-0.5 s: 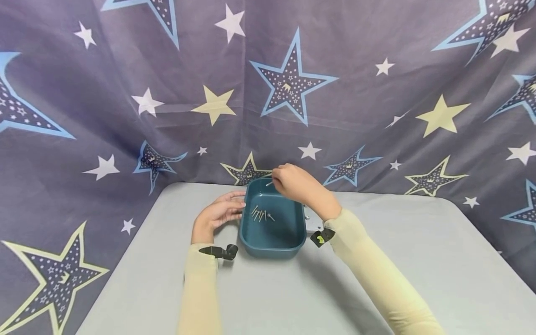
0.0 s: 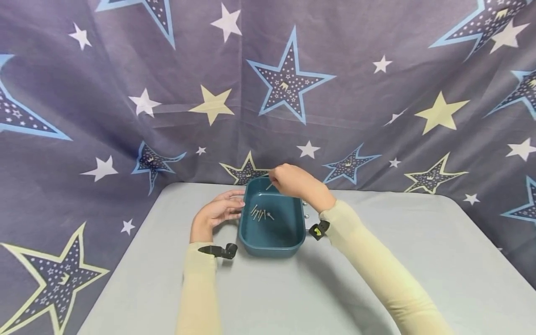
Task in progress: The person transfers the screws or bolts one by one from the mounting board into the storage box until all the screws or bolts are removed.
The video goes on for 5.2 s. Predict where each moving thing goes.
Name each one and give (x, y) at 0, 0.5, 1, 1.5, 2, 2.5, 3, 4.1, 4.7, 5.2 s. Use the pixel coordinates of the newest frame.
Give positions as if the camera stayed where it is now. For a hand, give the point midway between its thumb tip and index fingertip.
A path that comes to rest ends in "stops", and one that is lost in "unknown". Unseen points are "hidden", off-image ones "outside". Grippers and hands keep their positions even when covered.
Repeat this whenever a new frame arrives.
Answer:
small silver screw: (270, 186) (267, 190) (267, 197) (272, 206) (272, 211) stops
right hand: (269, 183) (266, 185) (264, 189) (264, 197) stops

